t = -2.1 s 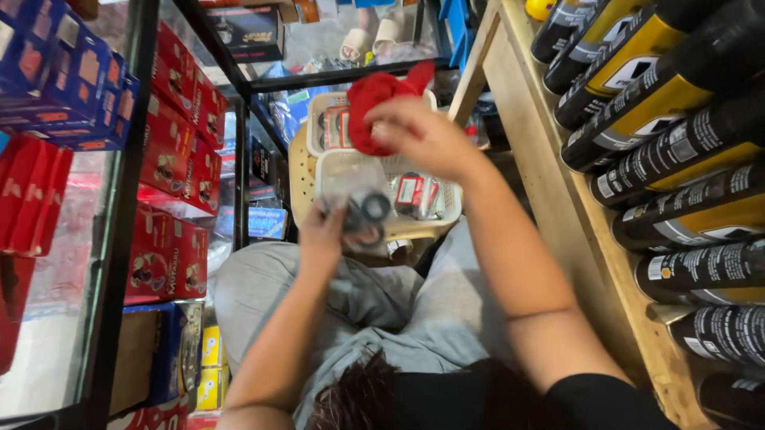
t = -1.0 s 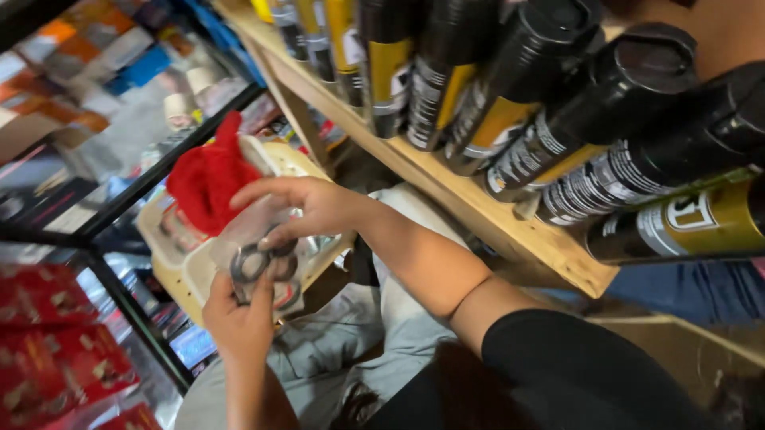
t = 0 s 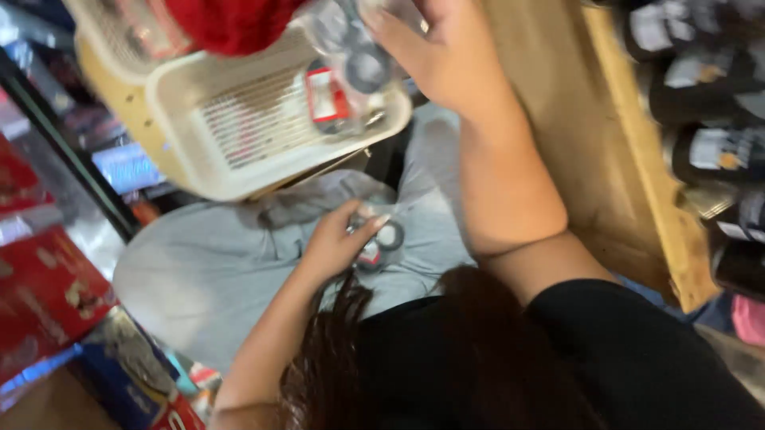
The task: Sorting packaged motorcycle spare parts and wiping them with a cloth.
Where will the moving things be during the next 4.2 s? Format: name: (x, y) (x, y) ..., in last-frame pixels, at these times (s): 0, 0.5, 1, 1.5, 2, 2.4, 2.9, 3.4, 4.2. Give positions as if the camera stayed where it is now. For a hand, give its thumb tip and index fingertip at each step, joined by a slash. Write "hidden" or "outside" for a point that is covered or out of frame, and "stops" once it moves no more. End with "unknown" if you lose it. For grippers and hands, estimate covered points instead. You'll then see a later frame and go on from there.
white perforated plastic basket: (273, 113) (273, 113) (273, 113) (273, 113) (273, 113) (273, 113) (260, 120) (272, 120) (256, 129)
red-label packet of seals: (353, 48) (335, 111) (305, 133) (306, 120) (311, 121) (305, 114) stops
right hand: (373, 22)/(373, 5) (347, 84)/(367, 75) (335, 125)/(314, 120) (344, 107)/(313, 86) (342, 127)/(352, 106) (373, 140)/(362, 70) (361, 132)/(349, 60) (370, 133)/(358, 73) (363, 133)/(328, 57)

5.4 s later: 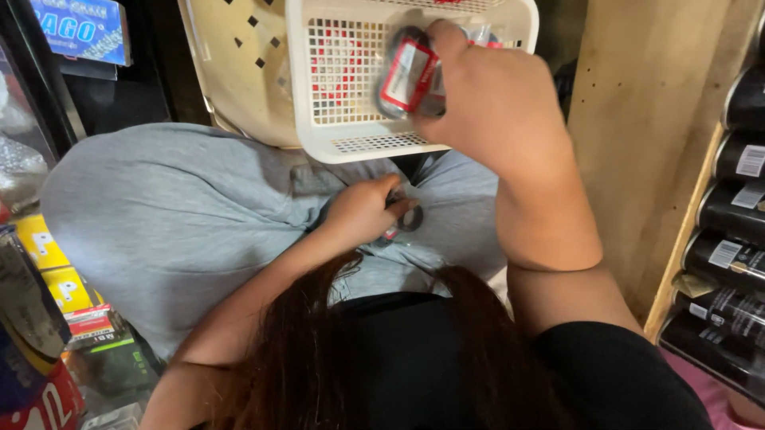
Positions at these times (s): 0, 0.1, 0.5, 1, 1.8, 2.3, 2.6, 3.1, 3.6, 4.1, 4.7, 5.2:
red-label packet of seals: (410, 74) (418, 76) (451, 68) stops
red-label packet of seals: (400, 216) (400, 216) (404, 197) (432, 192) (422, 192) (423, 189) (424, 187) (424, 187) (422, 189) (444, 185) (427, 178) (407, 178)
red-label packet of seals: hidden hidden hidden hidden (393, 204) (397, 205) (397, 203) (397, 203) (396, 205) (394, 207) (387, 195) (375, 184)
left hand: (414, 204)/(399, 191) (414, 205)/(397, 194) (412, 193)/(393, 187) (387, 161)/(381, 155) (393, 162)/(390, 157) (399, 162)/(395, 158) (400, 160)/(398, 159) (401, 161)/(399, 162) (398, 162)/(396, 160) (399, 174)/(401, 161) (392, 164)/(402, 151) (384, 158)/(382, 144)
right hand: (425, 114)/(441, 35) (434, 115)/(444, 38) (476, 149)/(494, 56) (451, 216)/(441, 163) (427, 200)/(438, 172) (424, 198)/(432, 170) (427, 202)/(436, 176) (428, 191)/(433, 174) (427, 196)/(433, 176) (458, 190)/(463, 172) (444, 184)/(446, 157) (426, 199)/(427, 175)

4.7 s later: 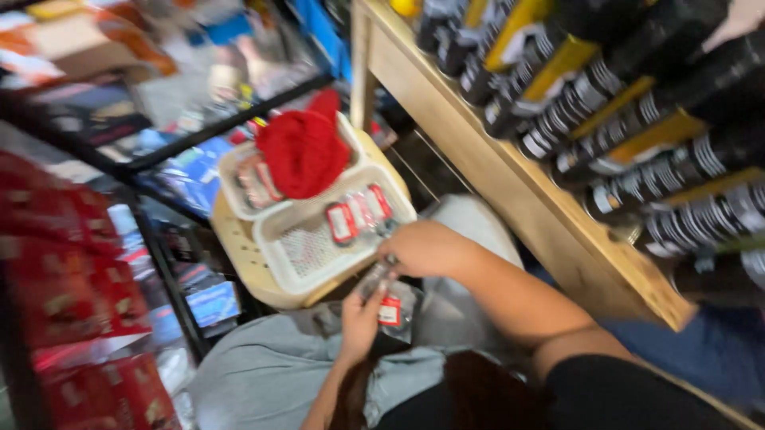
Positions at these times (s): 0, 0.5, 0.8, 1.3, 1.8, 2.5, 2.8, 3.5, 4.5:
red-label packet of seals: (378, 279) (374, 287) (386, 279) (404, 238) (403, 210) (335, 226) (322, 236) stops
red-label packet of seals: (393, 311) (391, 315) (400, 314) (407, 306) (416, 308) (385, 304) (375, 303) (356, 281) (275, 252)
left hand: (384, 287)/(390, 277) (386, 288)/(382, 280) (391, 292)/(388, 283) (376, 286)/(376, 281) (383, 286)/(383, 281) (391, 284)/(390, 279) (390, 282)/(391, 276) (382, 292)/(373, 268) (381, 284)/(391, 272)
right hand: (392, 278)/(386, 262) (391, 294)/(385, 279) (397, 278)/(403, 268) (398, 263)/(401, 241) (414, 232)/(387, 197) (370, 231)/(349, 200) (362, 228)/(352, 201) (399, 276)/(399, 266) (351, 241)/(366, 243)

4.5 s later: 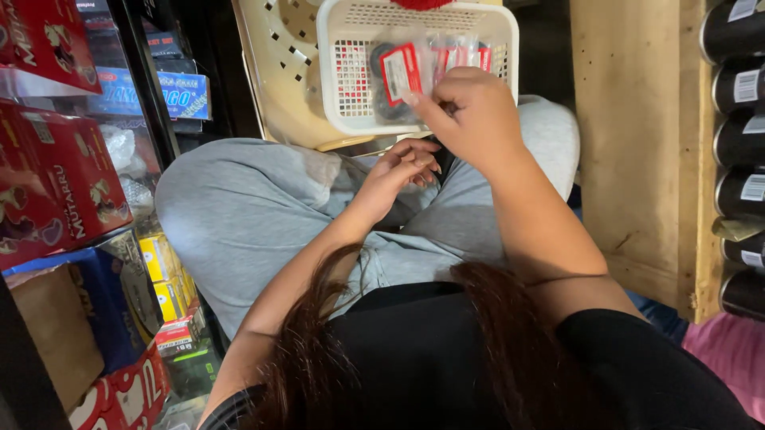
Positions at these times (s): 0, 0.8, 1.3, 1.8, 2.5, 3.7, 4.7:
white perforated plastic basket: (416, 66) (496, 55) (458, 119) (454, 78) (420, 82) stops
red-label packet of seals: (402, 74) (465, 98) (465, 98) (465, 98) (465, 98) hidden (429, 84)
red-label packet of seals: hidden (344, 71) (352, 72) (310, 65) (365, 94) (415, 97) (384, 91)
left hand: (421, 160)/(434, 150) (414, 157)/(429, 147) (364, 129)/(341, 87) (334, 113)/(326, 102) (362, 144)/(356, 131) (387, 144)/(350, 104) (388, 145)/(352, 105)
right hand: (423, 93)/(439, 104) (563, 47)/(542, 23) (532, 86)/(518, 73) (533, 59)/(527, 47) (484, 77)/(497, 78) (421, 98)/(441, 91) (422, 107)/(425, 72)

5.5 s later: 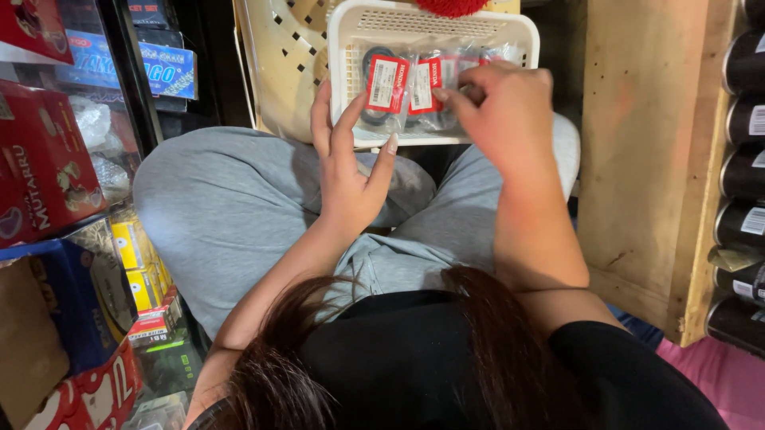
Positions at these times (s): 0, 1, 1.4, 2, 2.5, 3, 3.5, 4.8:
red-label packet of seals: (384, 86) (384, 86) (384, 86) (384, 86) (384, 86) (384, 86) (384, 86) (462, 117)
left hand: (392, 142)/(362, 94) (390, 144)/(362, 99) (390, 145)/(364, 98) (391, 145)/(366, 99) (391, 148)/(365, 102) (385, 142)/(364, 105) (388, 105)/(372, 68) (395, 43)/(404, 1)
right hand: (442, 93)/(462, 88) (488, 80)/(501, 67) (484, 88)/(487, 76) (472, 82)/(495, 83) (518, 57)/(535, 41) (402, 122)/(391, 78) (442, 105)/(449, 90) outside

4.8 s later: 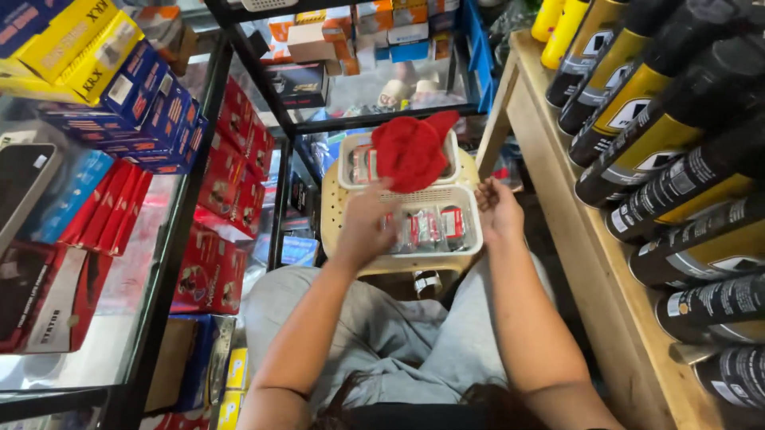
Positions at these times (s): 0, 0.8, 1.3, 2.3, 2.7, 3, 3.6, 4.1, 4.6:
red cloth: (410, 152) (410, 152) (410, 152) (410, 152) (415, 165) (410, 189) (406, 183) stops
white perforated plastic basket: (418, 225) (418, 225) (409, 222) (337, 215) (301, 195) (312, 184) (387, 168) (405, 176) (410, 175)
white plastic basket of spare parts: (394, 160) (394, 160) (394, 160) (398, 153) (403, 179) (397, 222) (368, 215) stops
red-label packet of seals: (390, 227) (371, 228) (285, 202) stops
left hand: (394, 221)/(396, 203) (383, 224)/(379, 216) (349, 213)/(342, 197) (286, 256)/(277, 231) (284, 250)/(249, 233) (301, 233)/(262, 220) (370, 232)/(327, 211) (394, 230)/(355, 207) (389, 228)/(371, 220)
right hand: (495, 181)/(488, 182) (492, 183)/(484, 183) (489, 184)/(483, 184) (434, 205)/(446, 177) (444, 201)/(455, 209) (461, 203)/(461, 208) (471, 207)/(480, 198) (394, 249)/(398, 237) (416, 242)/(435, 235)

